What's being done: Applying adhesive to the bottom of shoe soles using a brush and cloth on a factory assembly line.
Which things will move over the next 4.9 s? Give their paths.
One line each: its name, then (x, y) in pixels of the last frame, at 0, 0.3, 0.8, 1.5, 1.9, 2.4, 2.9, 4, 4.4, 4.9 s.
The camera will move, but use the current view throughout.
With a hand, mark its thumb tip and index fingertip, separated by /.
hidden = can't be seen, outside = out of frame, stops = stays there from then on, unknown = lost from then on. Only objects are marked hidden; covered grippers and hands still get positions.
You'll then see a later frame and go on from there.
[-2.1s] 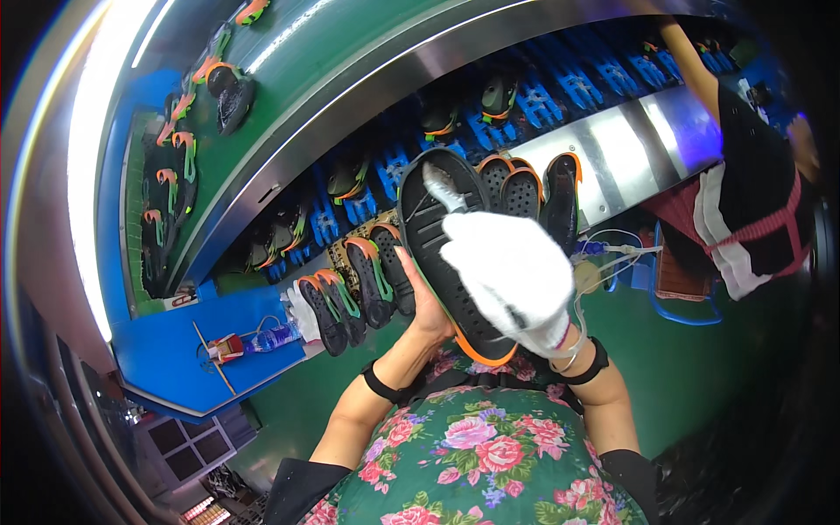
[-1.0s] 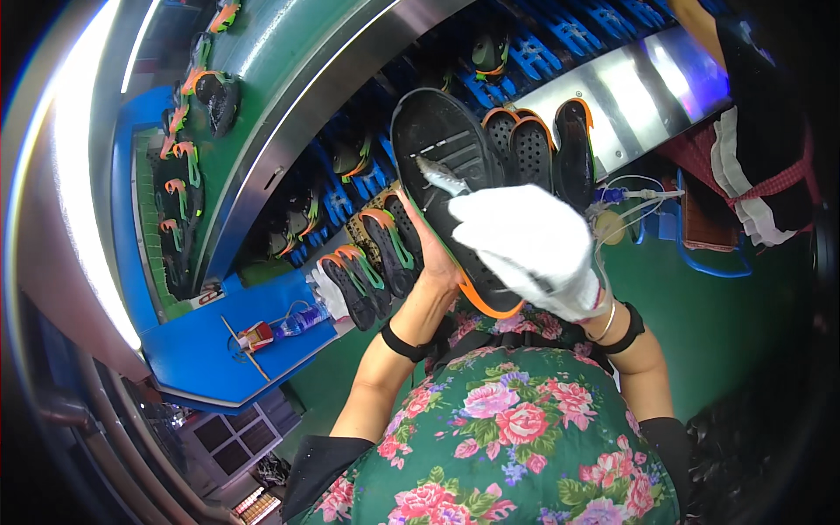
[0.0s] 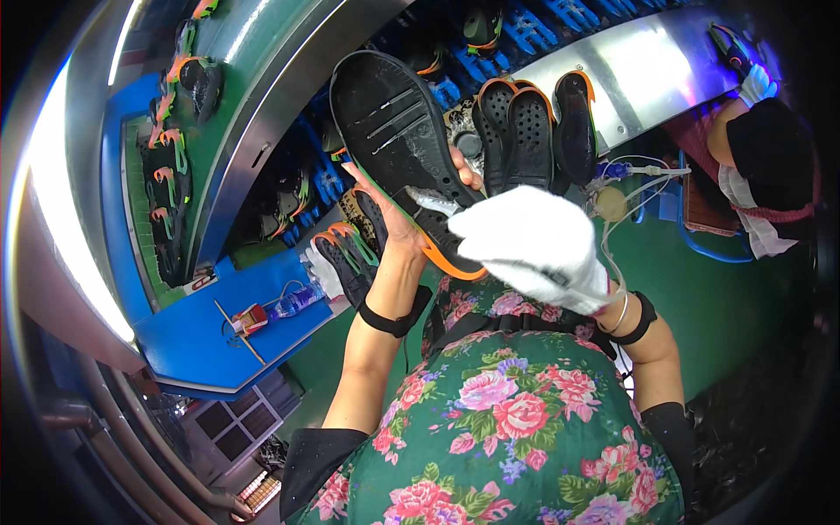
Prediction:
black shoe sole with orange and green trim: (408, 160) (401, 151) (393, 135) (399, 114) (391, 118) (392, 118) (401, 113) (463, 130) (499, 157) (441, 167)
glue brush with feed tube: (486, 230) (485, 245) (490, 246) (497, 228) (500, 243) (501, 245) (480, 250) (493, 259) (493, 259) (506, 221)
left hand: (337, 170)/(441, 134) (328, 167)/(428, 121) (311, 164)/(426, 112) (311, 144)/(430, 90) (301, 160)/(424, 85) (300, 163)/(439, 126) (299, 154)/(439, 101) (365, 106)/(492, 116) (435, 104)/(498, 133) (400, 129)/(458, 138)
right hand: (485, 265)/(463, 248) (489, 267)/(471, 254) (492, 270)/(470, 260) (501, 253)/(482, 241) (505, 259)/(490, 245) (505, 267)/(490, 252) (486, 279)/(464, 273) (491, 289)/(473, 282) (494, 289)/(475, 281) (488, 237)/(480, 226)

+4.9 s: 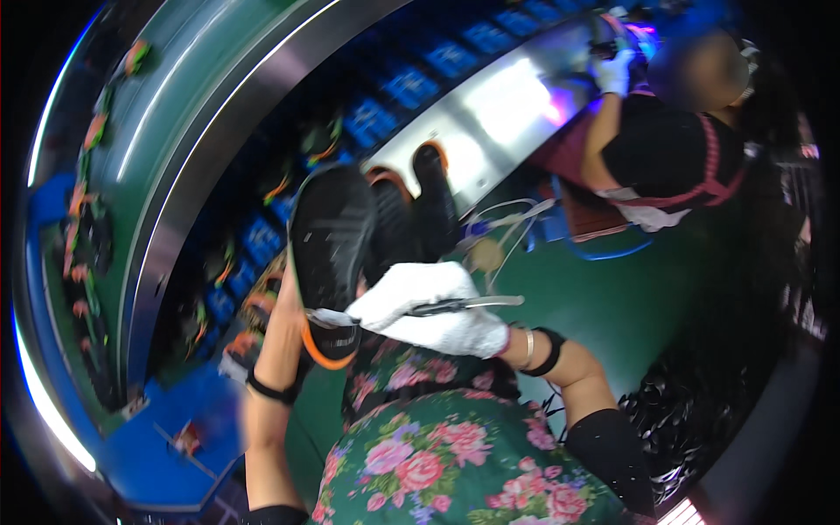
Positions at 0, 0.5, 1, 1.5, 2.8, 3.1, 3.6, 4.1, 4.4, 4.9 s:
black shoe sole with orange and green trim: (331, 260) (354, 256) (326, 271) (342, 276) (341, 221) (343, 215) (310, 224) (300, 224) (310, 227) (338, 214)
glue brush with feed tube: (394, 312) (404, 297) (408, 312) (368, 269) (378, 288) (391, 299) (405, 310) (398, 312) (406, 322) (397, 333)
left hand: (288, 230)/(342, 228) (331, 271)/(357, 259) (293, 300)/(337, 266) (307, 288)/(368, 256) (309, 250)/(382, 210) (306, 247)/(383, 197) (288, 242)/(364, 189) (275, 241)/(354, 188) (272, 243)/(352, 197) (287, 241)/(369, 201)
right hand: (381, 330)/(371, 323) (389, 314)/(369, 296) (391, 330)/(376, 313) (371, 312)/(343, 300) (382, 319)/(363, 297) (396, 322)/(373, 308) (416, 333)/(390, 317) (402, 341)/(386, 338) (406, 342)/(394, 341) (403, 354)/(384, 354)

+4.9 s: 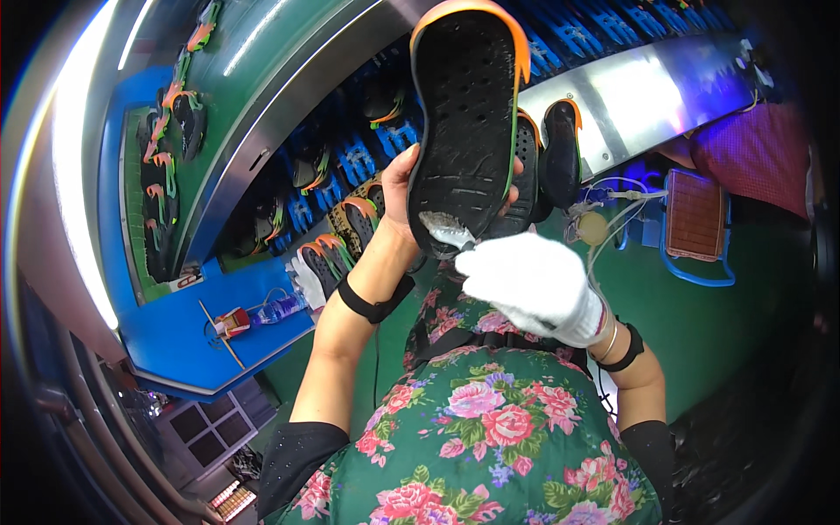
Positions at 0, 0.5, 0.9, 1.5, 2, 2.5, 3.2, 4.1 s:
black shoe sole with orange and green trim: (466, 131) (508, 144) (511, 140) (505, 179) (429, 152) (380, 162) (263, 20) (252, 26)
glue brush with feed tube: (496, 262) (486, 278) (490, 265) (578, 148) (577, 243) (573, 246) (512, 219) (525, 220)
left hand: (407, 143)/(498, 129) (444, 143)/(487, 146) (444, 141)/(484, 143) (463, 166)/(524, 175) (396, 158)/(456, 149) (353, 175)/(398, 142) (247, 47)/(281, 12) outside
right hand: (493, 287)/(478, 278) (494, 304)/(468, 298) (498, 287)/(480, 278) (565, 172)/(548, 152) (604, 250)/(610, 238) (593, 251)/(598, 241) (513, 222)/(499, 215) (520, 225)/(511, 208)

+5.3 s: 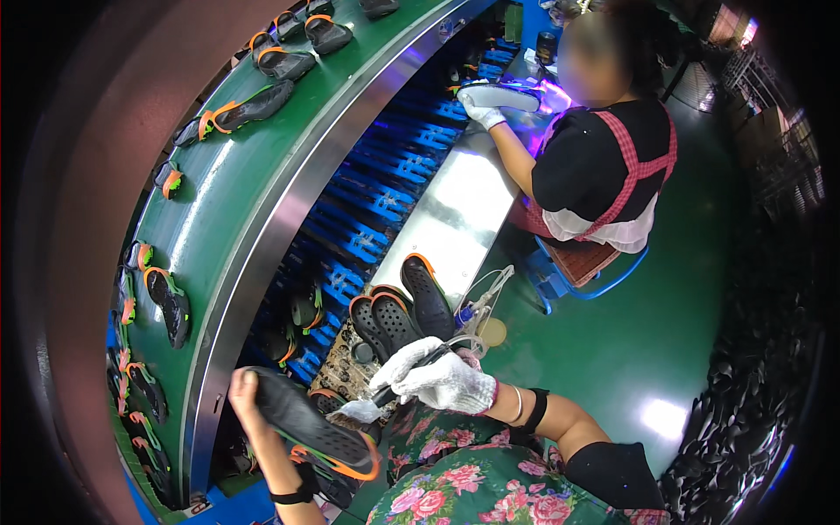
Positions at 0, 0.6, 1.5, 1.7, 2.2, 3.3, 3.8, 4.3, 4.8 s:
black shoe sole with orange and green trim: (310, 423) (381, 416) (351, 386) (350, 383) (343, 379) (356, 398) (341, 410) (343, 418) (336, 410)
glue brush with feed tube: (391, 391) (383, 398) (375, 385) (375, 382) (361, 366) (364, 397) (329, 401) (325, 422) (328, 409)
left hand: (248, 368)/(253, 370) (344, 416)/(400, 408) (320, 398)/(349, 369) (317, 396)/(345, 365) (303, 391)/(338, 353) (312, 403)/(345, 365) (305, 422)/(332, 383) (314, 427)/(341, 390) (307, 417)/(334, 382)
right hand: (403, 387)/(391, 380) (392, 399)/(375, 391) (373, 395)/(357, 377) (371, 392)/(359, 382) (362, 376)/(343, 363) (349, 414)/(332, 386) (340, 414)/(321, 405) (339, 435)/(318, 428) (343, 428)/(320, 418)

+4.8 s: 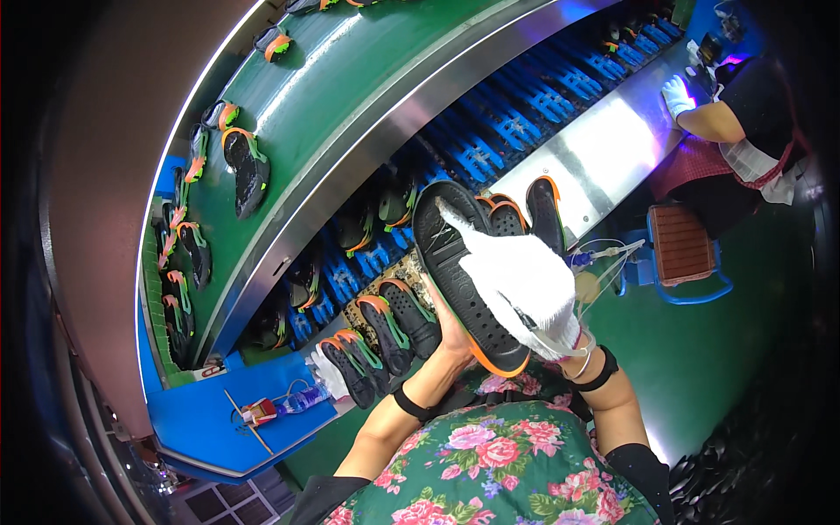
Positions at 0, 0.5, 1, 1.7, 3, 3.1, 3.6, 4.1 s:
black shoe sole with orange and green trim: (466, 278) (479, 279) (475, 281) (468, 273) (426, 252) (425, 252) (423, 243) (422, 239)
glue brush with feed tube: (492, 262) (506, 269) (502, 273) (514, 283) (502, 329) (501, 319) (504, 326) (515, 318)
left hand: (420, 278)/(465, 250) (437, 280)/(482, 253) (432, 290)/(480, 261) (424, 283)/(484, 262) (376, 273)/(467, 253) (374, 271)/(465, 251) (389, 262)/(463, 252) (376, 259)/(462, 242)
right hand: (495, 292)/(482, 269) (505, 293)/(501, 257) (503, 303)/(488, 275) (517, 312)/(503, 295) (503, 345)/(489, 329) (502, 341)/(489, 325) (506, 344)/(494, 330) (514, 333)/(509, 322)

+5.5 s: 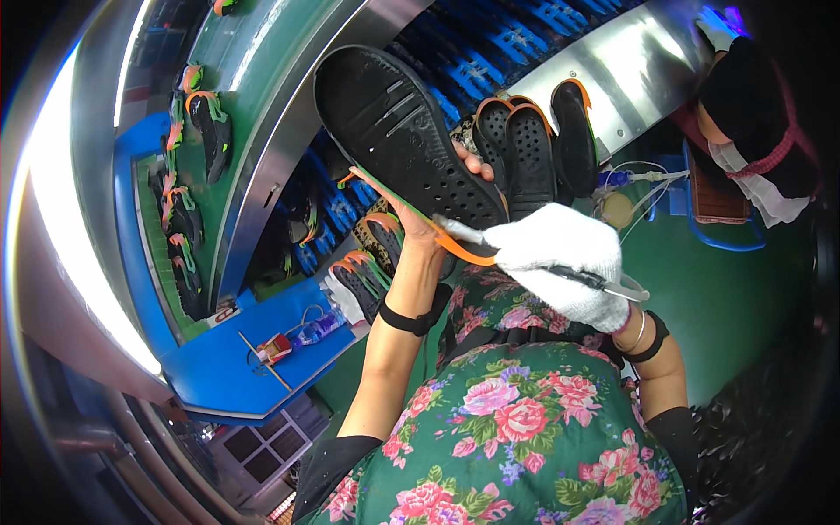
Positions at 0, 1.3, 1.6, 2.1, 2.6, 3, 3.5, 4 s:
black shoe sole with orange and green trim: (404, 151) (404, 136) (407, 132) (458, 135) (520, 171) (491, 164) (478, 190) (494, 179)
glue brush with feed tube: (518, 251) (520, 263) (535, 240) (522, 256) (515, 281) (551, 205) (545, 217) (539, 167)
left hand: (351, 175)/(450, 142) (370, 162)/(457, 143) (370, 155)/(458, 131) (377, 133)/(490, 124) (460, 127)/(503, 140) (463, 153)/(512, 151) (407, 190)/(460, 165) (445, 181)/(512, 156)
right hand: (520, 268)/(504, 254) (514, 276)/(498, 259) (531, 250)/(527, 239) (520, 278)/(501, 272) (520, 302)/(496, 292) (549, 217)/(543, 201) (538, 228)/(530, 211) (539, 197)/(510, 162)

